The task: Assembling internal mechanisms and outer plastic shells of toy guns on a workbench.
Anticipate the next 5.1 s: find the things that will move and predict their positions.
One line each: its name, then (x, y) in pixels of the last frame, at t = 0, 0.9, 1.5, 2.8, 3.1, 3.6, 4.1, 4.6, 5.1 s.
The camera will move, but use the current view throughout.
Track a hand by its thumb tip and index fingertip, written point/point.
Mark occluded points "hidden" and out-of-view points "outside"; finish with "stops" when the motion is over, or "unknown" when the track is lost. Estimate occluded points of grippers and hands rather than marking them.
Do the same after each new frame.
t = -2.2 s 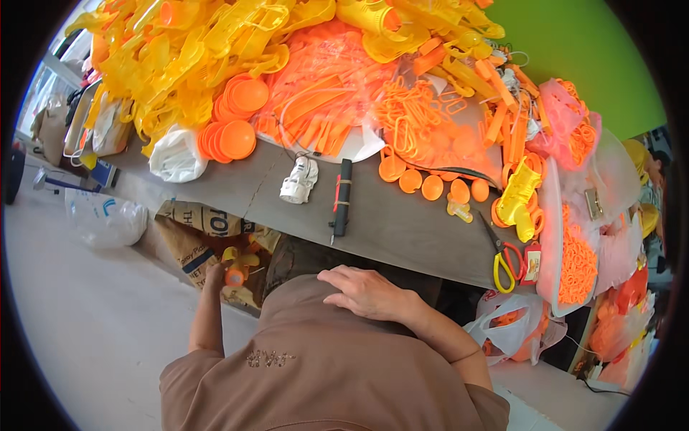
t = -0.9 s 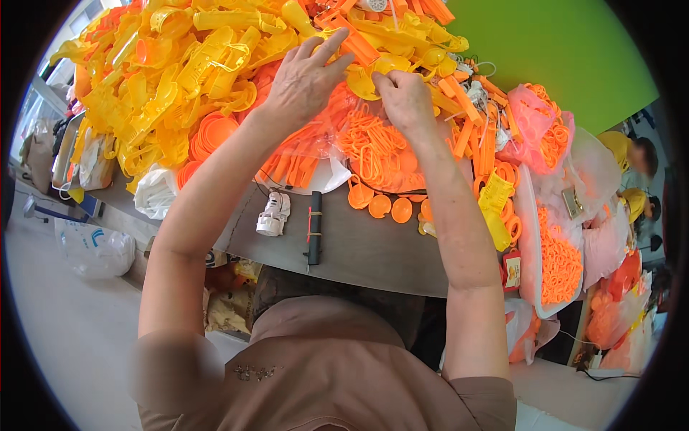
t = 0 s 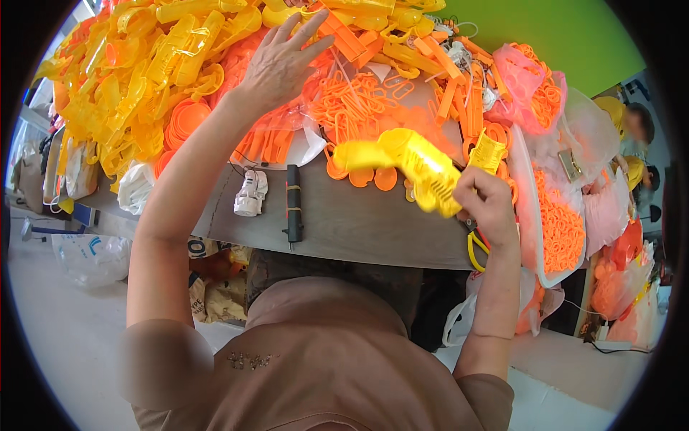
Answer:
yellow toy gun shell half: (411, 162) (365, 213) stops
orange battery compartment: (344, 38) (344, 38) (344, 38) (344, 38) (320, 49) (318, 49) outside outside outside
white motor mechanism with tube: hidden hidden hidden hidden hidden hidden outside outside (172, 88)
left hand: (307, 67)/(331, 37) (284, 105)/(295, 79) (290, 186)/(287, 154) (292, 172)/(288, 145) (289, 169)/(285, 142) (283, 170)/(279, 142) (280, 131)/(276, 104) outside (166, 75)/(171, 32)
right hand: (453, 191)/(461, 200) (401, 208)/(411, 199) (301, 1)/outside (305, 15)/(327, 10) (314, 23)/(320, 16) (311, 17)/(318, 7) outside unknown

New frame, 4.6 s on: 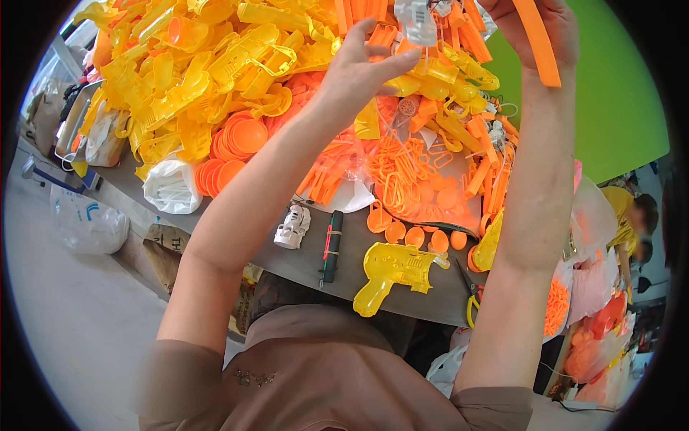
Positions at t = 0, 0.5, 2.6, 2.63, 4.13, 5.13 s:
orange battery compartment: (536, 41) (437, 89) hidden hidden (501, 229) (429, 195)
white motor mechanism with tube: (416, 19) (268, 114) hidden hidden (414, 137) (442, 103)
left hand: (412, 56)/(380, 28) (274, 103)/(274, 47) (134, 101)/(137, 84) (164, 118)/(166, 97) (396, 100)/(434, 126) (450, 104)/(451, 104)
right hand: outside (457, 21)/(426, 12) (444, 125)/(445, 118) (446, 97)/(450, 92) (515, 222)/(493, 194) (459, 211)/(460, 171)

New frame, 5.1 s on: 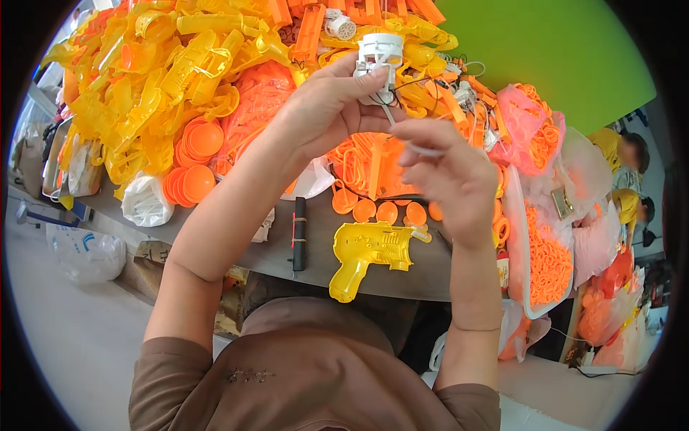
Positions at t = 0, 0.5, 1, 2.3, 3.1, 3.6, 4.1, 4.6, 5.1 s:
yellow toy gun shell half: (367, 246) (367, 246) (367, 246) (367, 246) (367, 246) (366, 260) (370, 256) (372, 256) (371, 269)
orange battery compartment: (379, 164) (371, 146) (410, 133) (401, 183) stops
white motor mechanism with tube: (378, 65) (386, 43) (411, 57) (413, 234) (407, 231) (388, 220) (384, 220) (388, 223) (406, 237)
left hand: (384, 62)/(391, 65) (389, 48)/(394, 57) (443, 50)/(444, 42) (398, 252)/(417, 223) (397, 252)/(407, 219) (386, 241)/(386, 213) (387, 241)/(386, 213) (386, 241)/(386, 212) (395, 245)/(402, 216)
right hand: (409, 174)/(403, 130) (471, 218)/(423, 235) (488, 66)/(464, 65) (389, 257)/(387, 249) (394, 261)/(394, 255) (388, 249)/(390, 253) (389, 246)/(396, 255) (388, 246)/(395, 253) (390, 248)/(395, 235)

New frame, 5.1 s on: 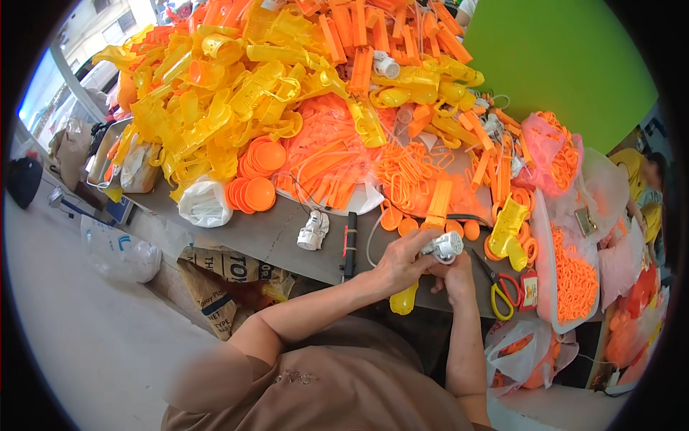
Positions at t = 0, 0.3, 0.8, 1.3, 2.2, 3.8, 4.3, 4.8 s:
yellow toy gun shell half: (410, 278) (421, 253) (418, 259) stops
orange battery compartment: (438, 205) (438, 205) (438, 205) (438, 205) (440, 193) (387, 250) (393, 248) (388, 254)
white motor mechanism with tube: (442, 247) (428, 220) (437, 236) (441, 240) (452, 250) (442, 250) stops
left hand: (432, 255)/(438, 228) (425, 237)/(423, 209) (428, 250)/(430, 223) (426, 253)/(430, 223) (422, 215)/(446, 215) (397, 261)/(409, 237) (407, 252)/(408, 236) (403, 249)/(397, 236)
right hand: (427, 259)/(432, 249) (427, 266)/(441, 250) (426, 275)/(428, 255) (444, 245)/(454, 224) (474, 252)/(465, 234) (453, 255)/(455, 242) unknown

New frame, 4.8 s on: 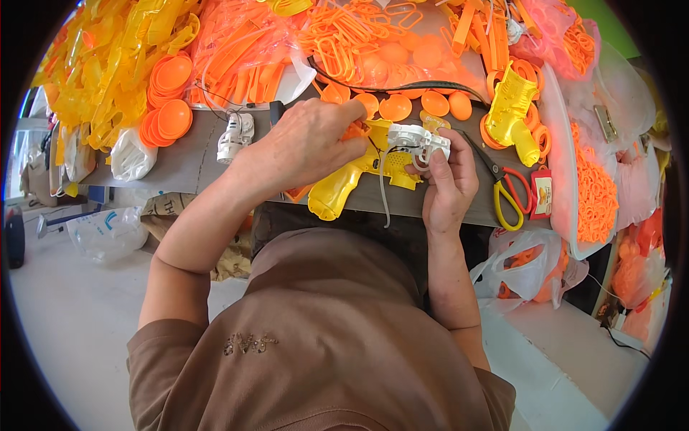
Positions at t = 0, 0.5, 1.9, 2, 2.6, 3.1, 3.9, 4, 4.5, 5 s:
yellow toy gun shell half: (361, 162) (361, 162) (361, 162) (361, 162) (361, 162) (361, 162) (359, 178) (360, 172) (362, 139) (352, 136)
orange battery compartment: (328, 156) (341, 166) (305, 206) (305, 206) (305, 206) (305, 206) (305, 206) (307, 202) (311, 174) (306, 178)
white motor mechanism with tube: (418, 141) (417, 142) (399, 143) (399, 143) (389, 134) (390, 163) (379, 163) (382, 156) (352, 111) (348, 100)
left hand: (360, 144)/(350, 127) (362, 140)/(370, 115) (375, 149)/(369, 139) (376, 148)/(368, 139) (363, 158)/(371, 151) (367, 151)/(395, 133) (354, 153)/(385, 129) (351, 142)/(383, 120) (340, 130)/(350, 86) (337, 125)/(346, 80)
right hand: (438, 149)/(438, 129) (438, 149)/(438, 129) (401, 139)/(405, 116) (401, 138)/(405, 115) (394, 131)/(400, 110) (383, 143)/(388, 111) (384, 197)/(395, 132) (388, 191)/(400, 120) (370, 157)/(388, 82) (363, 147)/(388, 76)

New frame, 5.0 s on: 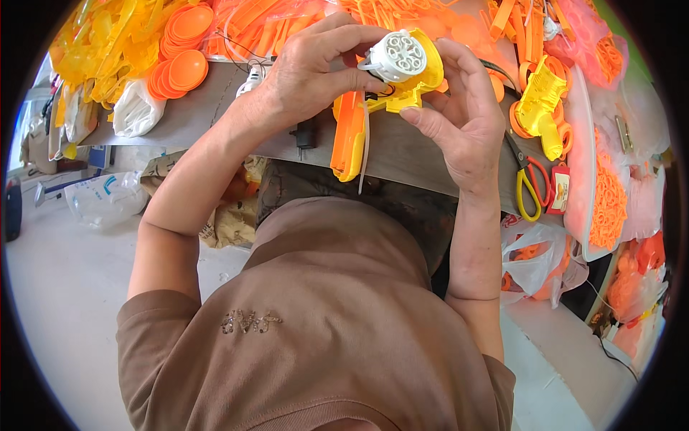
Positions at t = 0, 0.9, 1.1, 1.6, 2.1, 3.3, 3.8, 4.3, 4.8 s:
yellow toy gun shell half: (396, 95) (388, 99) (390, 100) (398, 124) (403, 100) stops
orange battery compartment: (348, 129) (341, 130) (343, 129) (361, 161) (382, 123) stops
white motor mechanism with tube: (394, 58) (392, 63) (396, 66) (448, 126) (444, 99) stops
scissors with yellow and red handles: (525, 176) (525, 176) (525, 176) (525, 176) (525, 176) (523, 168) (515, 232) (417, 255) (416, 252)
left hand: (375, 85)/(390, 41) (367, 93)/(388, 44) (364, 92)/(394, 47) (426, 125)/(445, 109) (383, 111)/(406, 70) (373, 218)/(381, 197) (395, 212)/(407, 202) (400, 216)/(412, 204) (400, 216)/(414, 207)
right hand: (405, 110)/(437, 43) (386, 115)/(438, 52) (380, 118)/(437, 56) (434, 158)/(461, 106) (419, 193)/(440, 165) (534, 190)/(536, 163) (500, 229)/(517, 203) (400, 275)/(408, 229) (393, 264)/(404, 228)

